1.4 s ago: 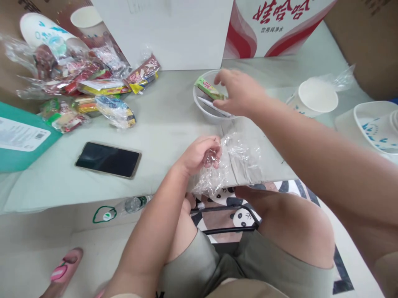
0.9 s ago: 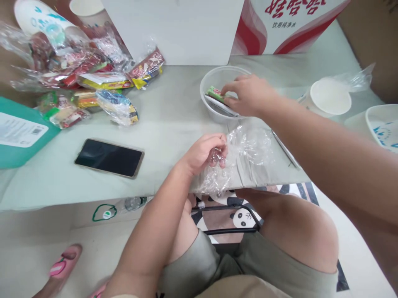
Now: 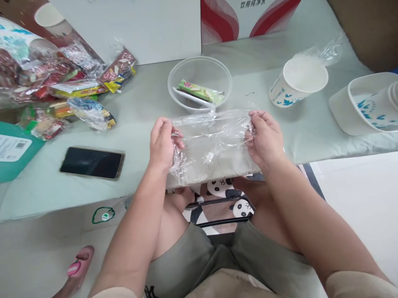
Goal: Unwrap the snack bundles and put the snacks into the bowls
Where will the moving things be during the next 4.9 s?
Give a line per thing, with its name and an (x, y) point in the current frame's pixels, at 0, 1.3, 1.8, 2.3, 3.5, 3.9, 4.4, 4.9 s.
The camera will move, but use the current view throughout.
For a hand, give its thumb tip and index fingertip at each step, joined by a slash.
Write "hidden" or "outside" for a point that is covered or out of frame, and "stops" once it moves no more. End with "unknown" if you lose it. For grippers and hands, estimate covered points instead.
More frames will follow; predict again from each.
clear plastic wrap sheet: (211, 142) (204, 144) (209, 142) (216, 138) (207, 146) (204, 150) (205, 148) (201, 142)
left hand: (176, 117)/(171, 129) (174, 134)/(175, 136) (183, 146)/(174, 125) (172, 141)/(162, 116) (172, 143)/(164, 123) (156, 142)/(151, 138) (159, 142)/(157, 133) (147, 133)/(149, 138)
right hand: (249, 110)/(253, 116) (236, 134)/(229, 139) (243, 126)/(240, 123) (249, 126)/(247, 120) (268, 114)/(250, 123) (255, 128)/(263, 108) (241, 148)/(243, 123) (248, 138)/(243, 138)

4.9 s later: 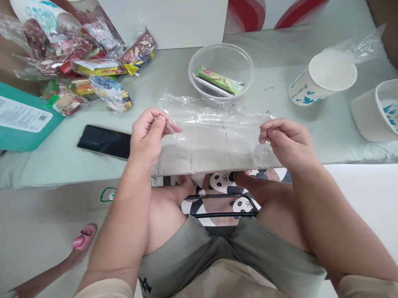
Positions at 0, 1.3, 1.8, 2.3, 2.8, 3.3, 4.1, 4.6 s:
clear plastic wrap sheet: (218, 128) (219, 123) (223, 120) (221, 124) (216, 123) (217, 118) (201, 143) (228, 128)
left hand: (167, 113)/(167, 120) (177, 97)/(175, 104) (193, 114)/(188, 113) (179, 101)/(180, 116) (186, 117)/(177, 107) (180, 102)/(174, 112) (194, 112)/(189, 101) (209, 130)/(203, 127)
right hand: (265, 129)/(260, 128) (248, 123)/(253, 126) (259, 112)/(260, 110) (287, 102)/(264, 124) (247, 132)/(252, 127) (258, 127)/(255, 134) (197, 177)/(196, 178) (253, 153)/(232, 133)

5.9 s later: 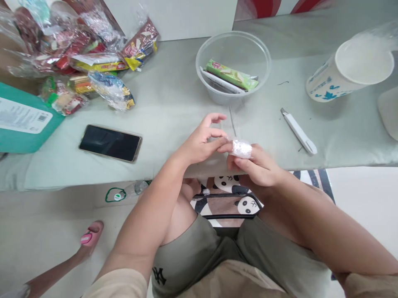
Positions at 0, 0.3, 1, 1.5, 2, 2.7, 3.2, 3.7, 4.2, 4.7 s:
clear plastic wrap sheet: (240, 148) (253, 131) (239, 136) (237, 143) (250, 125) outside (356, 60) (379, 51) outside hidden
left hand: (234, 138)/(225, 148) (244, 145)/(235, 154) (241, 144)/(249, 137) (249, 153)/(246, 137) (263, 136)/(262, 119) outside (352, 65)/(344, 63) (343, 66)/(356, 71) outside/(374, 54) (190, 120)/(198, 111)
right hand: (230, 160)/(223, 166) (242, 136)/(229, 118) (237, 150)/(238, 160) (239, 150)/(240, 163) (257, 126)/(255, 147) (377, 69)/(354, 85) outside/(380, 87) outside outside (239, 123)/(229, 126)

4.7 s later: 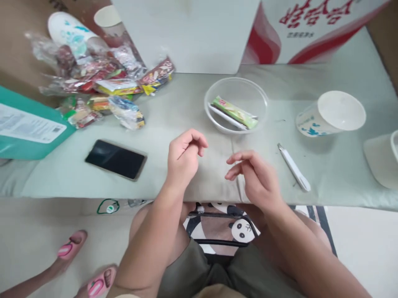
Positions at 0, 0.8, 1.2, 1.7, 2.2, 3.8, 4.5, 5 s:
blue and yellow snack packets: (127, 113) (131, 109) (207, 152) (226, 156) (222, 152) (188, 129) (225, 161) (227, 166)
clear plastic wrap sheet: (127, 115) (130, 111) (209, 155) (231, 158) (225, 154) (191, 131) (226, 164) (249, 156)
white utility knife: (294, 167) (294, 167) (294, 167) (294, 167) (273, 171) (254, 163) (257, 159) (259, 157)
left hand: (195, 151)/(204, 146) (107, 136)/(113, 141) (191, 134)/(184, 120) (232, 171)/(222, 142) (217, 161)/(222, 148) (184, 135)/(174, 114) (222, 168)/(223, 143) (229, 179)/(229, 138)
right hand: (240, 161)/(231, 163) (132, 118)/(137, 103) (207, 160)/(222, 151) (271, 169)/(276, 163) (264, 172)/(266, 171) (246, 174)/(245, 172) (229, 181)/(225, 179) (274, 135)/(271, 144)

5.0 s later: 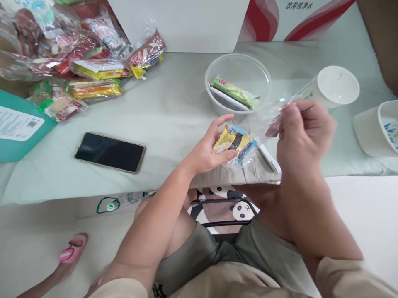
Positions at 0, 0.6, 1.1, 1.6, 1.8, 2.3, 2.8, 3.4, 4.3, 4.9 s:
blue and yellow snack packets: (235, 145) (231, 130) (220, 127) (225, 133) (227, 135) (238, 141) (229, 153) (221, 144) (230, 144) (233, 143)
clear plastic wrap sheet: (258, 131) (226, 81) (216, 79) (238, 83) (250, 85) (262, 90) (239, 105) (215, 103) (221, 121) (217, 125)
left hand: (239, 157)/(235, 117) (220, 127)/(233, 116) (210, 119)/(221, 109) unknown
right hand: (285, 105)/(281, 116) (236, 147)/(238, 139) (231, 150)/(228, 154) (235, 160)/(238, 162) (228, 156)/(240, 154) (242, 165)/(250, 167) (248, 174)/(247, 178) (248, 170)/(242, 170) (242, 152)/(237, 143) (231, 157)/(238, 145)

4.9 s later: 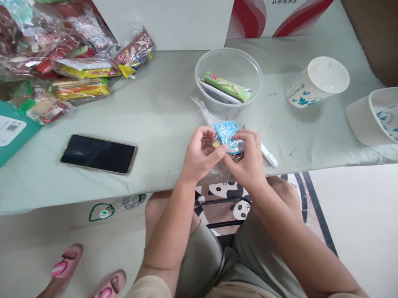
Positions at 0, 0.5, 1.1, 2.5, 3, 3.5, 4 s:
blue and yellow snack packets: (227, 137) (219, 145) (220, 147) (221, 150) (221, 141) (224, 140) (240, 132)
clear plastic wrap sheet: (210, 120) (208, 133) (212, 138) (202, 143) (195, 146) (194, 156) (218, 153)
left hand: (223, 146)/(214, 137) (207, 153)/(207, 150) (195, 147)/(200, 139) (179, 139)/(176, 120) (174, 140)/(171, 125) (160, 152)/(162, 131) (211, 149)/(217, 142)
right hand: (226, 153)/(232, 140) (230, 156)/(230, 156) (241, 151)/(241, 151) (245, 149)/(242, 145) (224, 149)/(215, 141) (224, 150)/(220, 139) (239, 145)/(232, 119)

